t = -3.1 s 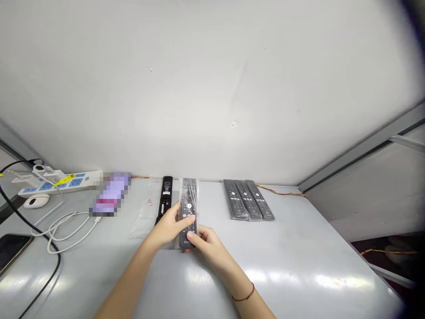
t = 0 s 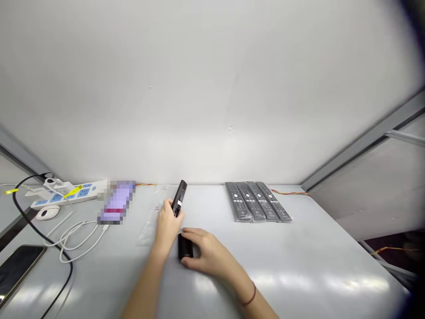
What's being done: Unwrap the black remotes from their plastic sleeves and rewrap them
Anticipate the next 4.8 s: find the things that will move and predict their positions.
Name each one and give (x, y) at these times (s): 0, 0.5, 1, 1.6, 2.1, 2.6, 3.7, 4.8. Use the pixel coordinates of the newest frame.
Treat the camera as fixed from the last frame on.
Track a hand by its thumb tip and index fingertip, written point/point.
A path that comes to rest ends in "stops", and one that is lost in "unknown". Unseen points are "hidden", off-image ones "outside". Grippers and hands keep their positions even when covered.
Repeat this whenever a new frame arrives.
black remote control: (178, 200) (189, 207) (191, 206) (189, 210) (190, 208) (201, 206) (194, 214) (194, 224)
clear plastic sleeve: (152, 218) (152, 218) (152, 218) (152, 218) (152, 218) (152, 218) (152, 218) (157, 207)
left hand: (179, 210)/(175, 200) (182, 201)/(189, 199) (188, 202)/(191, 199) (191, 207)/(184, 198) (180, 199)/(179, 200) (202, 214)/(192, 199) (185, 202)/(184, 194) (159, 202)/(156, 202)

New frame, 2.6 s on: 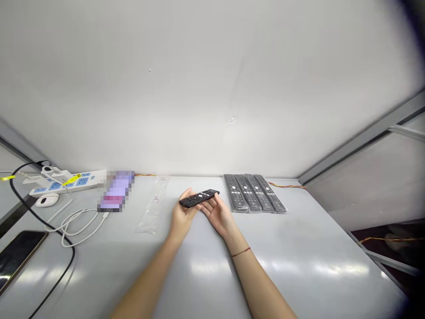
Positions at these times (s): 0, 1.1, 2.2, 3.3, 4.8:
black remote control: (199, 198) (191, 205) (191, 214) (203, 217) (194, 214)
clear plastic sleeve: (153, 206) (153, 206) (156, 197) (167, 189) (173, 192)
left hand: (200, 205)/(191, 191) (183, 193)/(182, 185) (158, 192)/(155, 193) (175, 195)/(164, 189) (187, 196)/(166, 191)
right hand: (214, 192)/(208, 194) (188, 222)/(190, 206) (193, 232)/(191, 216) (207, 234)/(201, 220) (196, 211)/(195, 205)

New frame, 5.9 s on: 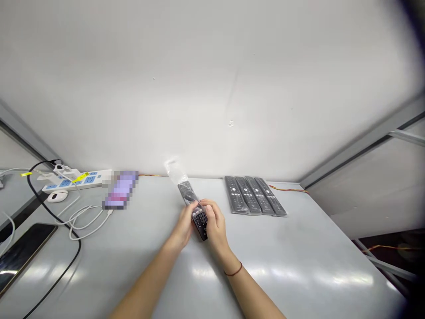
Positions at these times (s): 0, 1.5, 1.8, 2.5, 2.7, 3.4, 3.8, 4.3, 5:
black remote control: (195, 210) (197, 228) (197, 230) (182, 207) (191, 200) (180, 206) (184, 203) (179, 198) (175, 199)
clear plastic sleeve: (182, 183) (194, 198) (196, 201) (181, 194) (190, 197) (180, 208) (186, 209) (182, 205) (177, 203)
right hand: (207, 206)/(199, 206) (250, 313)/(240, 305) (248, 312)/(240, 305) (186, 232)/(189, 202) (191, 224)/(192, 201) (188, 231)/(186, 228) (189, 230)/(185, 222) (197, 224)/(188, 214) (195, 223)/(191, 222)

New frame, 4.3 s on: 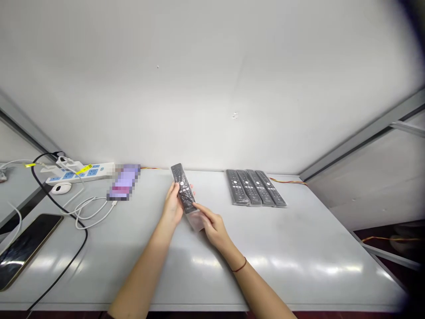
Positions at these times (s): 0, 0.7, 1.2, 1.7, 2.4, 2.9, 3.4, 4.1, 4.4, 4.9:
black remote control: (183, 189) (179, 190) (192, 195) (192, 198) (215, 191) (286, 182) (284, 188) stops
clear plastic sleeve: (186, 195) (182, 193) (192, 197) (193, 199) (215, 191) (286, 182) (284, 188) stops
left hand: (180, 182)/(181, 180) (182, 183)/(177, 181) (196, 187)/(192, 185) (198, 191)/(195, 191) (211, 206)/(212, 200) (209, 207)/(212, 202) (208, 208)/(211, 205) (189, 196)/(187, 203) (187, 197)/(185, 204) (188, 198)/(184, 205)
right hand: (200, 214)/(192, 205) (198, 213)/(194, 213) (199, 228)/(191, 229) unknown

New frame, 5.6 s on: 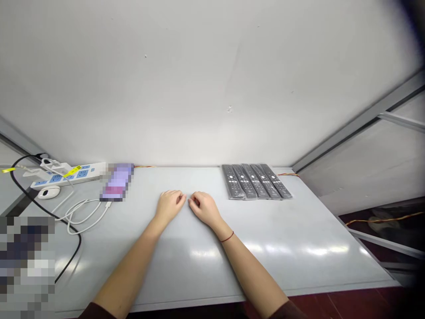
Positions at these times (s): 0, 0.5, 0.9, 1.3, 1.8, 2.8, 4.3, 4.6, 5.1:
black remote control: (232, 182) (232, 182) (232, 182) (232, 182) (232, 180) (186, 185) (180, 226) (191, 205) (193, 196)
clear plastic sleeve: (232, 182) (232, 182) (232, 182) (232, 182) (232, 180) (187, 191) (143, 187) (158, 201) (158, 199)
left hand: (184, 195)/(181, 203) (184, 195)/(181, 203) (184, 195)/(181, 203) (184, 195)/(181, 203) (184, 195)/(182, 203) (180, 184)/(190, 185) (136, 172)/(140, 165) (161, 181)/(158, 175) (174, 191)/(174, 181)
right hand: (191, 200)/(194, 205) (191, 200)/(194, 206) (191, 200)/(193, 205) (191, 201)/(193, 206) (231, 188)/(235, 182) (182, 205)/(194, 191) (192, 247)/(190, 242) (194, 221)/(191, 222) (191, 204)/(194, 209)

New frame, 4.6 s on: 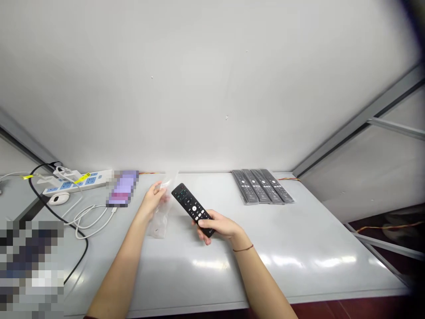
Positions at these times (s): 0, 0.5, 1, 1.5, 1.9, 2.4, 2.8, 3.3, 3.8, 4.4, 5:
black remote control: (194, 209) (196, 200) (196, 199) (197, 199) (196, 198) (195, 199) (194, 199) (189, 204) (196, 193) (197, 192) (185, 185)
clear plastic sleeve: (161, 206) (162, 204) (157, 197) (156, 198) (153, 202) (153, 196) (153, 202) stops
left hand: (165, 187)/(162, 181) (177, 196)/(177, 186) (169, 192)/(164, 184) (171, 184)/(166, 177) (176, 183)/(174, 175) (166, 198)/(160, 189) (175, 188)/(172, 179) (182, 186)/(180, 178) (194, 195)/(197, 197) (200, 200)/(200, 194) (187, 191)/(186, 186)
right hand: (197, 224)/(194, 226) (194, 208)/(197, 213) (194, 208)/(196, 212) (195, 207)/(197, 211) (197, 201)/(192, 210) (203, 197)/(190, 210) (202, 198)/(188, 210) (193, 206)/(183, 214) (197, 201)/(193, 200) (201, 198)/(196, 207) (198, 203)/(196, 202)

